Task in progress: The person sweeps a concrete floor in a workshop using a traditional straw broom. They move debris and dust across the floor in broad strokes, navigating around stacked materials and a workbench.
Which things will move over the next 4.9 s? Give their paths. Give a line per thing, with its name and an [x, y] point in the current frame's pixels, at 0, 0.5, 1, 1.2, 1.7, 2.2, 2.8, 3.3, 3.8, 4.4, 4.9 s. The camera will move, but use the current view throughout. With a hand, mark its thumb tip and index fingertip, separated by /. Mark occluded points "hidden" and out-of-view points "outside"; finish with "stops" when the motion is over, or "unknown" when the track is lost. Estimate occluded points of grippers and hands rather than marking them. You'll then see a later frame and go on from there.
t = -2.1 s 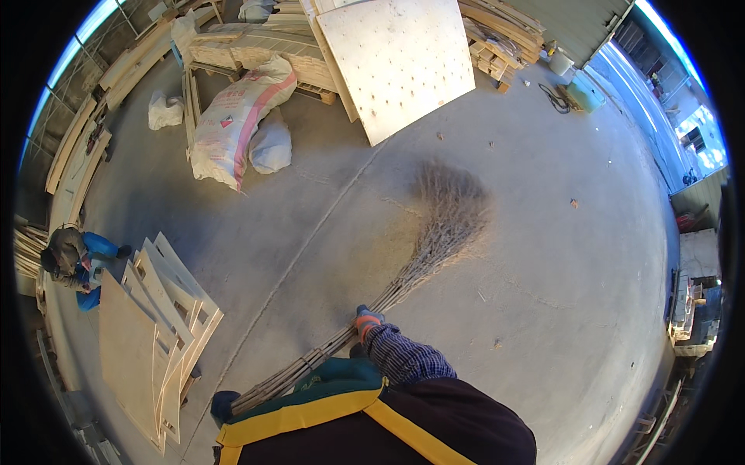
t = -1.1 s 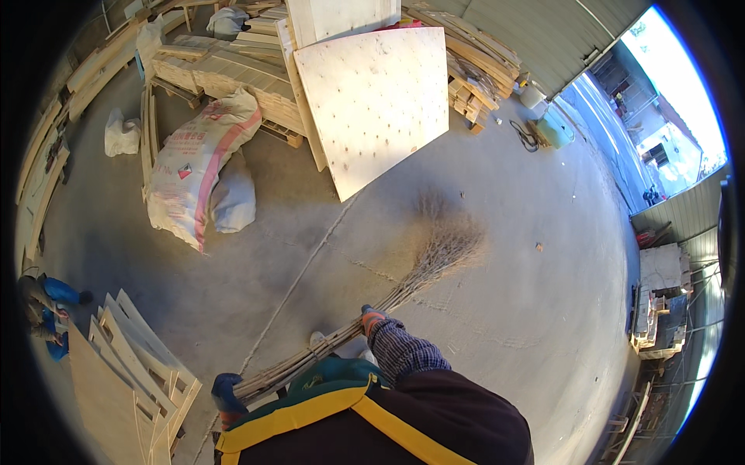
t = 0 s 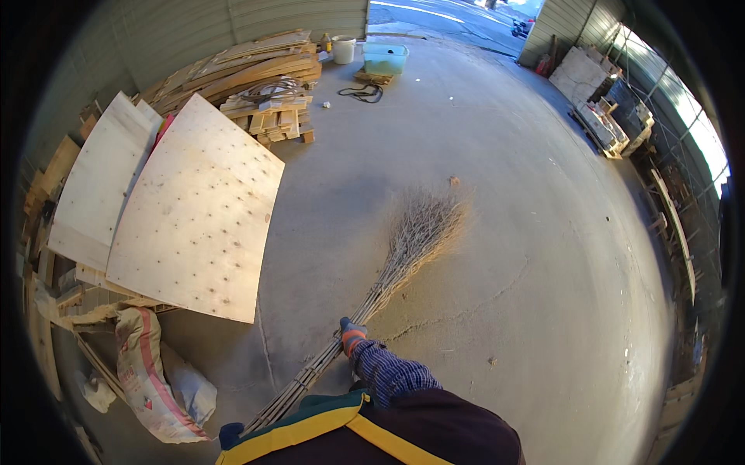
straw broom with bundled cane handle: [377, 295] [408, 331] [369, 436] [344, 433] [348, 317] [373, 224] [337, 288] [331, 222] [368, 154] [335, 176] [325, 131]
left hand: [245, 427]/[243, 424] [205, 298]/[214, 294] [311, 290]/[318, 293] [331, 303]/[337, 308] [294, 165]/[299, 170] [248, 106]/[254, 111] [287, 125]/[296, 135] [309, 96]/[313, 102] [276, 68]/[278, 73] [294, 76]/[298, 84] [315, 49]/[317, 54]
right hand: [344, 315]/[352, 324] [386, 320]/[381, 322] [372, 424]/[366, 420] [347, 430]/[343, 424] [348, 320]/[342, 312] [353, 211]/[347, 216] [345, 296]/[340, 292] [333, 253]/[331, 245] [354, 154]/[348, 161] [338, 200]/[333, 199] [323, 166]/[319, 162]

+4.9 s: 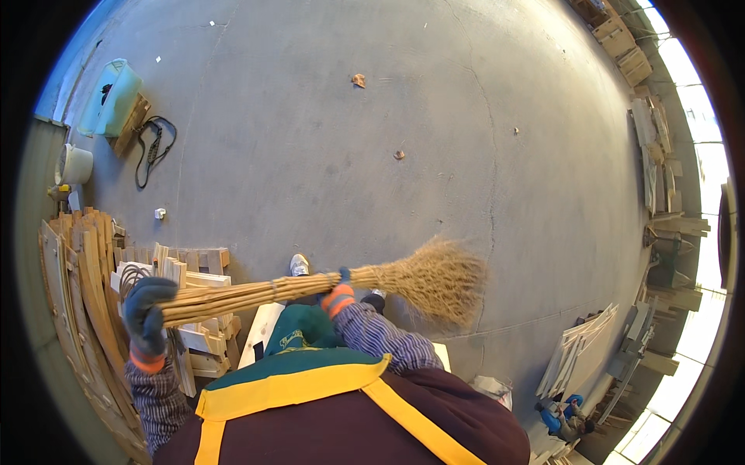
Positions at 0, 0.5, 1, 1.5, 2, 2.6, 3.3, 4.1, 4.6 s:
straw broom with bundled cane handle: [355, 278] [259, 188] [372, 195] [519, 245] [514, 241] [514, 208] [494, 173] [568, 229] [529, 174]
left hand: [157, 307]/[167, 296] [112, 390]/[112, 370] [141, 349]/[147, 329] [431, 226]/[423, 214] [448, 188]/[446, 163] [492, 243]/[485, 236] [391, 326]/[381, 322] [556, 208]/[558, 196] [541, 271]/[537, 261]
right hand: [340, 267]/[328, 269] [218, 208]/[225, 223] [322, 200]/[318, 208] [480, 227]/[469, 227] [483, 232]/[469, 226] [460, 209]/[450, 208] [474, 187]/[466, 196] [538, 224]/[526, 223] [492, 186]/[487, 198]

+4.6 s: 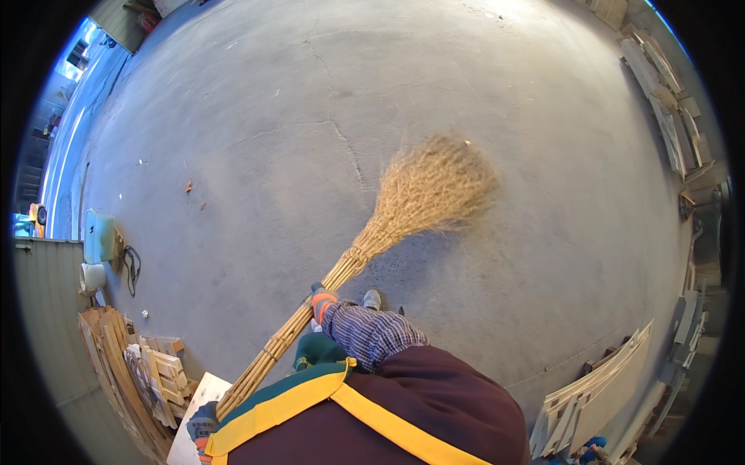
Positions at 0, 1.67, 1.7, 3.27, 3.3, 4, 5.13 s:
straw broom with bundled cane handle: [349, 263] [420, 218] [413, 214] [505, 197] [498, 195] [436, 143] [512, 140]
left hand: [225, 412]/[217, 403] [288, 359]/[274, 346] [288, 368]/[273, 356] [396, 229]/[387, 218] [387, 240]/[377, 228] [358, 336]/[347, 331] [458, 151]/[448, 143]
right hand: [313, 286]/[319, 296] [379, 248]/[381, 258] [372, 244]/[374, 255] [461, 230]/[463, 229] [442, 234]/[454, 234] [410, 172]/[415, 182] [486, 161]/[473, 169]

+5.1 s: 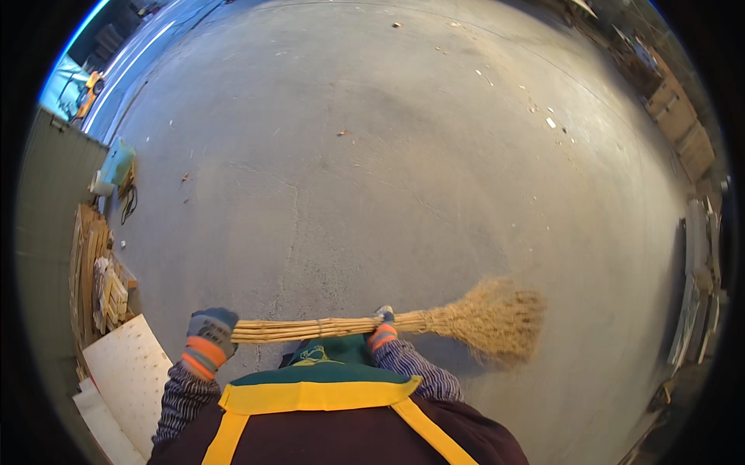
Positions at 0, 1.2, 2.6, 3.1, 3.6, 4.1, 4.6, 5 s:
straw broom with bundled cane handle: [398, 322] [460, 282] [420, 193] [507, 214] [517, 220] [458, 177] [525, 175] [581, 199]
left hand: [236, 338]/[233, 328] [275, 279]/[274, 264] [286, 288]/[281, 280] [339, 254]/[334, 239] [422, 244]/[413, 233] [366, 354]/[359, 349] [414, 260]/[403, 249] [508, 176]/[503, 164]
right hand: [390, 312]/[376, 310] [437, 268]/[427, 277] [374, 221]/[375, 233] [472, 218]/[469, 229] [475, 240]/[471, 255] [431, 200]/[431, 215] [494, 187]/[490, 198] [556, 204]/[545, 209]

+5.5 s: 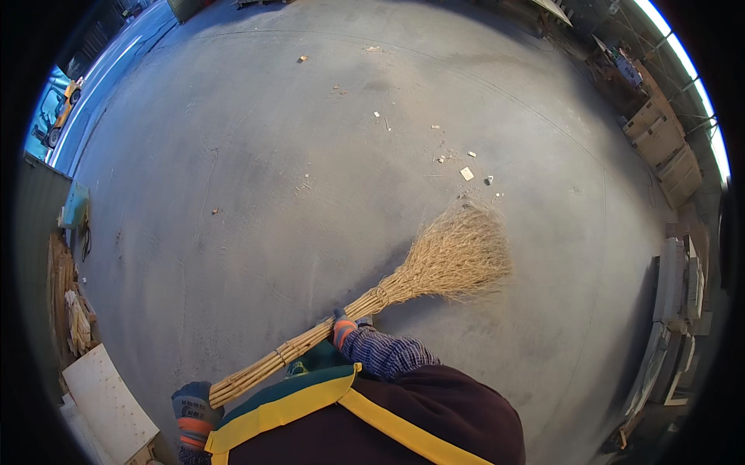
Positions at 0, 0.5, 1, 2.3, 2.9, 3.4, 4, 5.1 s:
straw broom with bundled cane handle: [370, 302] [320, 259] [402, 259] [353, 206] [451, 185] [441, 187] [381, 128] [401, 93]
left hand: [221, 401]/[212, 392] [233, 429]/[229, 424] [251, 363]/[241, 355] [271, 410]/[267, 405] [314, 265]/[305, 248] [363, 254]/[352, 242] [346, 288]/[333, 283] [465, 169]/[463, 169]
right hand: [340, 307]/[331, 314] [295, 282]/[300, 293] [379, 260]/[378, 269] [326, 236]/[333, 252] [431, 195]/[422, 207] [418, 223]/[406, 225] [361, 163]/[361, 177] [388, 131]/[391, 138]

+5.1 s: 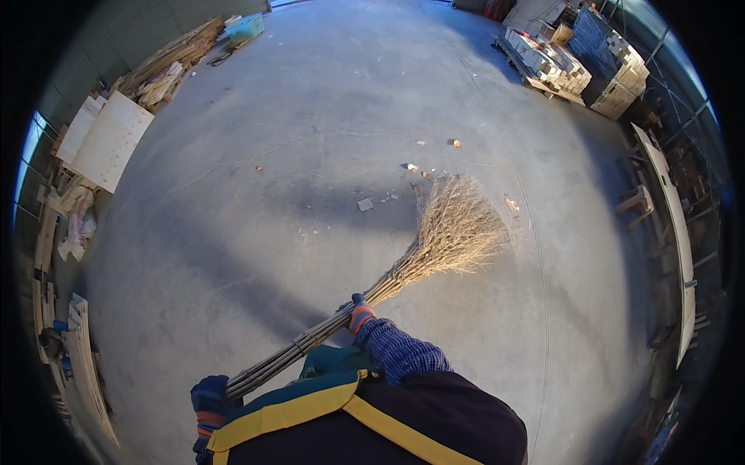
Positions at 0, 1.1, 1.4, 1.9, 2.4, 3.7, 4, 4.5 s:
straw broom with bundled cane handle: [382, 291] [448, 268] [476, 254] [524, 249] [530, 186] [538, 145] [558, 136] [583, 134]
left hand: [236, 392]/[228, 389] [333, 369]/[332, 371] [358, 378]/[359, 380] [470, 300]/[471, 303] [527, 286]/[530, 288] [574, 205]/[574, 208] [562, 173]/[561, 175] [570, 100]/[571, 100]
right hand: [355, 294]/[348, 300] [418, 282]/[411, 289] [445, 264]/[443, 273] [493, 249]/[483, 254] [498, 206]/[496, 213] [517, 165]/[514, 172] [532, 151]/[531, 157] [567, 152]/[562, 155]

